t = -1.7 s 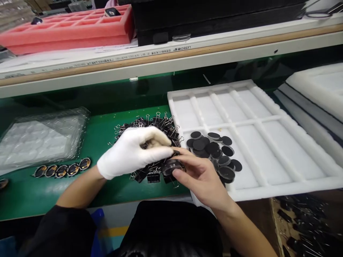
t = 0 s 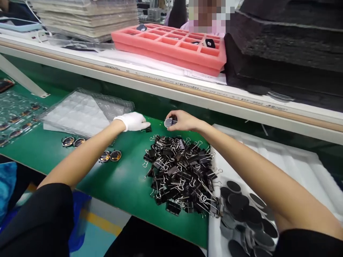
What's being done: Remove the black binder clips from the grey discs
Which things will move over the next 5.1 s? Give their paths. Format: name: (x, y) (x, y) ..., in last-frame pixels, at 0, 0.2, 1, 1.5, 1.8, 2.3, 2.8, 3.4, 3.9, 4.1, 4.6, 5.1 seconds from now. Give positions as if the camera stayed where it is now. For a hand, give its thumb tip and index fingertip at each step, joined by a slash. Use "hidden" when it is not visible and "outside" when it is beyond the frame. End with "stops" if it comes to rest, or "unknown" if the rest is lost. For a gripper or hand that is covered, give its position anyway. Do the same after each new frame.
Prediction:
grey disc with binder clip: (170, 122) (164, 126) (156, 127) (154, 127) (155, 128) (160, 123) (206, 141) (227, 131) (230, 131) (230, 131) (232, 133) (232, 133)
black binder clip: (147, 128) (148, 128) (148, 129) (149, 129) (149, 130) (157, 123) (196, 140) (221, 129) (224, 129) (224, 130) (226, 131) (226, 131)
left hand: (151, 122)/(142, 127) (150, 104)/(146, 112) (145, 117)/(145, 110) stops
right hand: (169, 130)/(166, 123) (164, 132)/(160, 126) (156, 133)/(152, 126) (155, 133)/(150, 126) (154, 133)/(150, 127) (160, 122)/(157, 122) (200, 148)/(199, 146) (233, 131)/(232, 126) (232, 134)/(231, 129) (232, 135)/(237, 127) (234, 193)/(228, 186) (238, 199)/(231, 190)

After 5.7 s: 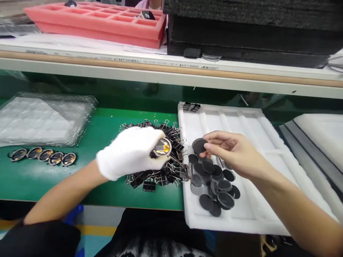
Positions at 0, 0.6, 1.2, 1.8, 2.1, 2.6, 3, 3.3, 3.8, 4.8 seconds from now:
round watch case: (162, 148) (171, 154) hidden hidden hidden hidden hidden hidden hidden hidden
grey disc: (200, 146) (174, 151) (194, 146) (179, 151) (180, 158) (183, 157) (185, 155) (189, 127) (185, 130) (181, 151)
black binder clip: hidden hidden (144, 126) (172, 143) (169, 152) (171, 155) (172, 151) (175, 137) (177, 136) hidden
left hand: (164, 153)/(161, 141) (179, 158)/(172, 149) (148, 120)/(143, 122) (169, 143)/(152, 146) (175, 167)/(147, 152) (174, 166)/(152, 154) (170, 157)/(154, 153) (165, 144)/(152, 147) (169, 143)/(157, 148) (169, 154)/(152, 148)
right hand: (201, 145)/(200, 145) (184, 161)/(174, 144) (192, 150)/(190, 145) (177, 158)/(174, 151) (179, 163)/(174, 159) (183, 163)/(177, 161) (186, 160)/(181, 155) (188, 130)/(188, 128) (183, 132)/(184, 129) (176, 158)/(171, 155)

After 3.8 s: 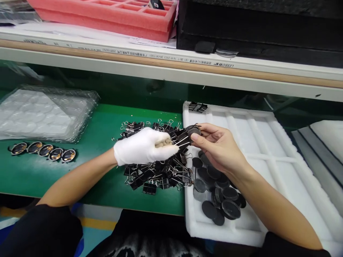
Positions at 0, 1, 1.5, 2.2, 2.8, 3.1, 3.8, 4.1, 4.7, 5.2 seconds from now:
grey disc: (192, 133) (187, 157) (195, 144) (190, 142) (189, 138) (189, 137) (198, 110) (198, 112) stops
black binder clip: (183, 138) hidden hidden (194, 144) (197, 140) (197, 138) (203, 110) (202, 114) stops
black binder clip: hidden (174, 148) (181, 146) (180, 140) (182, 136) (181, 135) (193, 108) (193, 112) stops
round watch case: (69, 156) (69, 156) (69, 156) (69, 156) (69, 156) (69, 156) (69, 156) (69, 156) (65, 159) (99, 151)
left hand: (173, 145)/(160, 150) (173, 158)/(155, 150) (173, 150)/(163, 146) (175, 131)/(170, 151) (178, 137)/(176, 136) (179, 135)/(176, 134) (159, 117)/(160, 110) (151, 119)/(152, 113) (75, 159)/(68, 151) (103, 159)/(94, 148)
right hand: (190, 135)/(191, 132) (181, 163)/(175, 160) (189, 148)/(187, 144) (194, 145)/(188, 145) (182, 145)/(184, 139) (181, 142)/(182, 138) (196, 113)/(199, 109) (205, 115)/(208, 114) unknown

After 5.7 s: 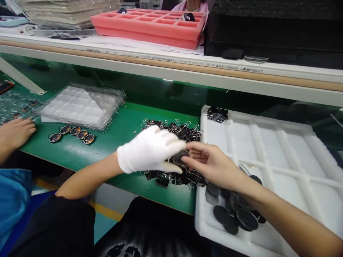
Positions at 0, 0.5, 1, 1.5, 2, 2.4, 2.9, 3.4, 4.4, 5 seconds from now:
grey disc: (181, 156) (204, 138) (210, 139) (209, 143) (218, 129) (214, 133) (240, 121) (211, 142) (216, 142) (212, 141)
black binder clip: hidden hidden (193, 128) (198, 138) (203, 131) (203, 135) (231, 131) (230, 135) (230, 144) hidden
black binder clip: hidden hidden hidden hidden hidden hidden (176, 132) (193, 127) (204, 143) (202, 136)
left hand: (181, 161)/(178, 142) (165, 115)/(158, 119) (193, 120)/(180, 133) (191, 143)/(170, 138) (192, 136)/(172, 137) (194, 140)/(176, 141) (177, 139)/(168, 131) (189, 118)/(177, 127) (194, 144)/(175, 142) (198, 129)/(185, 152)
right hand: (181, 160)/(179, 154) (204, 142)/(203, 134) (208, 144)/(215, 138) (207, 143)/(210, 140) (214, 133)/(216, 125) (209, 138)/(211, 128) (236, 117)/(231, 119) (207, 141)/(203, 136) (212, 145)/(208, 138) (220, 141)/(208, 129)

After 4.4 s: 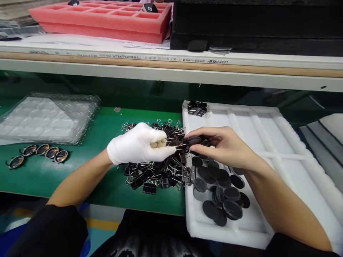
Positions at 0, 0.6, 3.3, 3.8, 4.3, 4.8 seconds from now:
grey disc: (194, 141) (189, 141) (201, 118) stops
black binder clip: (181, 146) (179, 138) hidden hidden hidden hidden
round watch case: (61, 156) (61, 156) (51, 168) (57, 167) (80, 165) hidden
grey disc: hidden hidden hidden hidden (193, 161) (166, 144)
left hand: (172, 148)/(151, 149) (174, 131)/(165, 157) (73, 164)/(55, 151) (73, 166)/(63, 163) (88, 157)/(85, 152) (160, 138)/(169, 127)
right hand: (190, 146)/(185, 139) (197, 141)/(182, 131) unknown

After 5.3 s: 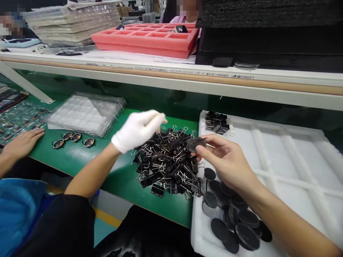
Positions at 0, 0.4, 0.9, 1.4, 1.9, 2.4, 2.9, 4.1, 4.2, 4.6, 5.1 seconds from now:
grey disc: (196, 144) (206, 142) (205, 154) (218, 137) (177, 119) (156, 114) (150, 121) (146, 120) (144, 118) (136, 115) (135, 115)
black binder clip: hidden (155, 127) (198, 143) (193, 136) (141, 123) (144, 126) (144, 127) (142, 121) (139, 119) (131, 116) (130, 117)
black binder clip: hidden hidden hidden hidden hidden hidden hidden hidden hidden (146, 134) (147, 122)
left hand: (166, 122)/(164, 126) (157, 129)/(144, 132) (184, 146)/(174, 142) (184, 141)/(168, 142) (142, 119)/(131, 127) (144, 105)/(141, 110) (141, 111)/(140, 109) (136, 108)/(139, 114) (134, 109)/(136, 120) (124, 108)/(128, 121) (124, 108)/(129, 122)
right hand: (195, 146)/(196, 144) (203, 144)/(200, 140) (202, 155)/(200, 149) (214, 140)/(214, 136) (175, 118)/(173, 117) (155, 115)/(151, 112) (149, 123)/(149, 119) (145, 121)/(145, 117) (145, 119)/(143, 116) (143, 131)/(143, 130) (145, 118)/(150, 120)

